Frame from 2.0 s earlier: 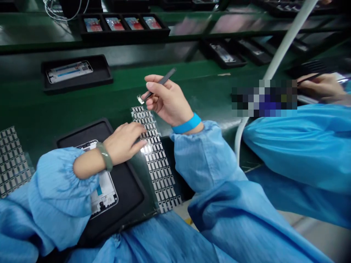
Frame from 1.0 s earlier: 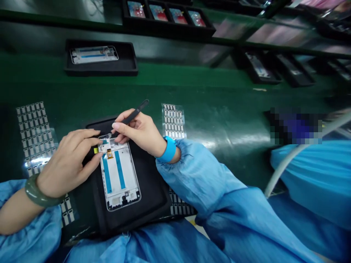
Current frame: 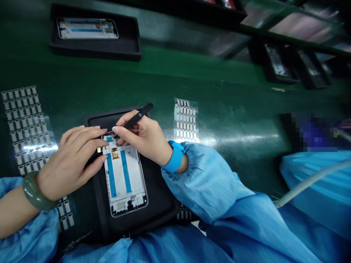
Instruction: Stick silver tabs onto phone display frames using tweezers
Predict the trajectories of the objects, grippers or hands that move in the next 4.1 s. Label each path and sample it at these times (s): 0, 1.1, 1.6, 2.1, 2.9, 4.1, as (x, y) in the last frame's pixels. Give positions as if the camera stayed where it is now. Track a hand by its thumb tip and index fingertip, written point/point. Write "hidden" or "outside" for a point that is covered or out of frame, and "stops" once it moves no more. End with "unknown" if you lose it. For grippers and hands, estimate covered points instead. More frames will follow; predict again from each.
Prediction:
black tweezers: (133, 121) (142, 116) (138, 117) (132, 121) (132, 122) (131, 124)
left hand: (103, 157)/(107, 146) (103, 154)/(114, 138) stops
right hand: (112, 130)/(118, 127) (116, 122)/(123, 114) (112, 125)/(118, 118) (111, 127)/(114, 124) (110, 129)/(113, 127) (107, 130)/(110, 128)

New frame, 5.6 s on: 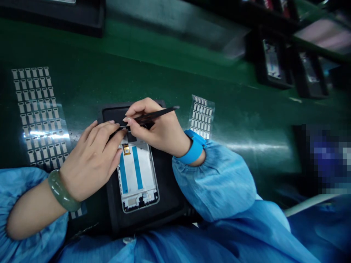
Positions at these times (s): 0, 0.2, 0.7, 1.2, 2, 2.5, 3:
black tweezers: (150, 117) (149, 115) (154, 116) (151, 120) (150, 128) (142, 122) (140, 117)
right hand: (128, 121)/(127, 117) (129, 120)/(126, 116) (130, 122)/(128, 116) (130, 121)/(130, 117) (125, 127)/(125, 126) (123, 123)/(119, 121) (123, 121)/(116, 116)

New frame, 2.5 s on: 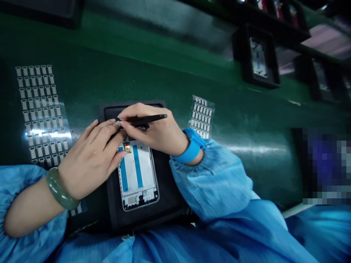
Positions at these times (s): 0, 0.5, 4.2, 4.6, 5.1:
black tweezers: (143, 121) (141, 116) (302, 93) (242, 96) (238, 92)
right hand: (125, 121)/(121, 119) (125, 119)/(118, 114) (298, 79)/(255, 97) (232, 83)/(232, 93) (229, 81)/(229, 91)

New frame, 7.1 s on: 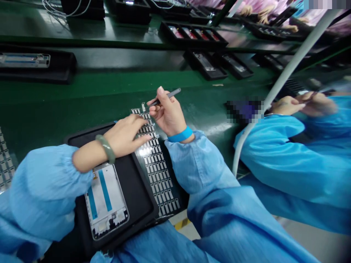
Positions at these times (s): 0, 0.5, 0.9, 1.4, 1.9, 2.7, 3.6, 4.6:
black tweezers: (164, 98) (114, 139) (103, 141) (103, 142) (106, 136) (110, 140) (110, 141) (109, 133)
small silver tab: (144, 107) (98, 159) (89, 165) (93, 168) (89, 155) stops
left hand: (147, 137)/(146, 125) (102, 167)/(95, 178) (93, 171)/(89, 181) (94, 171)/(94, 178) (82, 183)/(85, 163) (82, 183)/(87, 165) (81, 181)/(86, 163) (86, 174)/(92, 160)
right hand: (158, 86)/(156, 97) (90, 154)/(104, 147) (82, 151)/(94, 144) (84, 151)/(95, 147) (90, 146)/(100, 137) (92, 149)/(102, 145) (91, 153)/(101, 146) (93, 138)/(97, 136)

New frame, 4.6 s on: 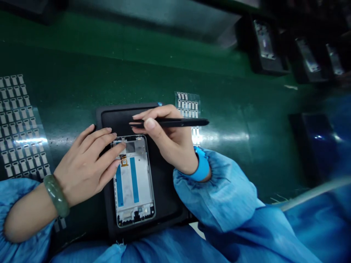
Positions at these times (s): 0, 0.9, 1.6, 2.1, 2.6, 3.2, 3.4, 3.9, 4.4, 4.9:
black tweezers: (168, 123) (158, 133) (157, 133) (158, 135) (156, 135) (154, 134) (153, 134) (152, 133) (152, 135) (152, 136)
right hand: (143, 124)/(145, 121) (135, 138)/(136, 131) (133, 136)/(135, 132) (134, 138)/(136, 134) (133, 138)/(134, 133) (133, 136)/(133, 131) (132, 136)/(134, 132) (129, 137)/(132, 131) (130, 137)/(132, 134) (129, 138)/(129, 136)

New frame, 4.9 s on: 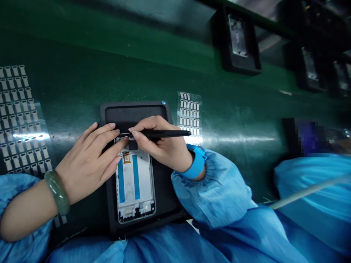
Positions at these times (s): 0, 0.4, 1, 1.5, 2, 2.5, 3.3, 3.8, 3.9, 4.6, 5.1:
black tweezers: (156, 134) (157, 134) (165, 127) (156, 130) (156, 132) (153, 137) (154, 139) (154, 143) (154, 147) (153, 130) (152, 128)
right hand: (133, 135)/(133, 133) (133, 136)/(131, 132) (138, 133)/(139, 126) (133, 133)/(134, 128) (133, 134)/(134, 130) (132, 137)/(132, 134) (131, 139)/(131, 136) (131, 142)/(130, 140) (131, 145)/(130, 142) (132, 132)/(133, 129) (133, 129)/(132, 126)

